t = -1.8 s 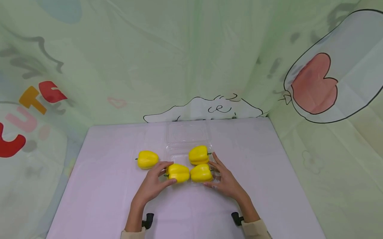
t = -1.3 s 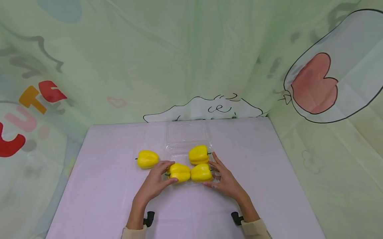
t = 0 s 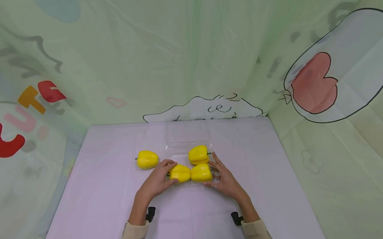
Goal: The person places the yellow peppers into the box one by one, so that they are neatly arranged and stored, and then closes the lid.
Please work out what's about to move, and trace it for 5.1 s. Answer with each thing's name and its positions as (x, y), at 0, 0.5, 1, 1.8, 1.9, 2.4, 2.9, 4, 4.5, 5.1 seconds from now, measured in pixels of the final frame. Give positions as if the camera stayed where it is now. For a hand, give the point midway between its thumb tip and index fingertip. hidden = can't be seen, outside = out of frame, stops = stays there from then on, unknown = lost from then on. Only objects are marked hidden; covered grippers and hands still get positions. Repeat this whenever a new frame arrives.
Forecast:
left hand: (187, 172) (187, 172) (187, 172) (187, 173) (187, 173) (187, 173) (186, 172) (156, 158) stops

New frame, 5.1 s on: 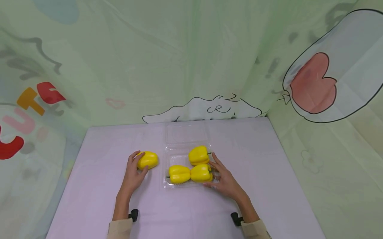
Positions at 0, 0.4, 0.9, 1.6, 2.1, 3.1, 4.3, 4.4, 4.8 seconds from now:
yellow bell pepper: (148, 161) (148, 161) (148, 161) (149, 160) (149, 160) (149, 160) (157, 155) (159, 155) (168, 154)
left hand: (156, 160) (156, 160) (157, 160) (157, 160) (157, 160) (157, 160) (165, 155) (167, 155) (175, 154)

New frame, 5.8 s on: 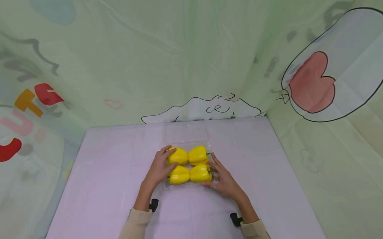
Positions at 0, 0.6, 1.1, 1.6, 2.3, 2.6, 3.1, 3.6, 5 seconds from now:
clear plastic box's hinged lid: (186, 131) (186, 131) (186, 131) (186, 131) (186, 131) (186, 131) (186, 132) (186, 130) (189, 162)
left hand: (186, 157) (184, 157) (183, 156) (183, 156) (173, 147) (169, 144) (172, 140) (173, 139) (170, 165)

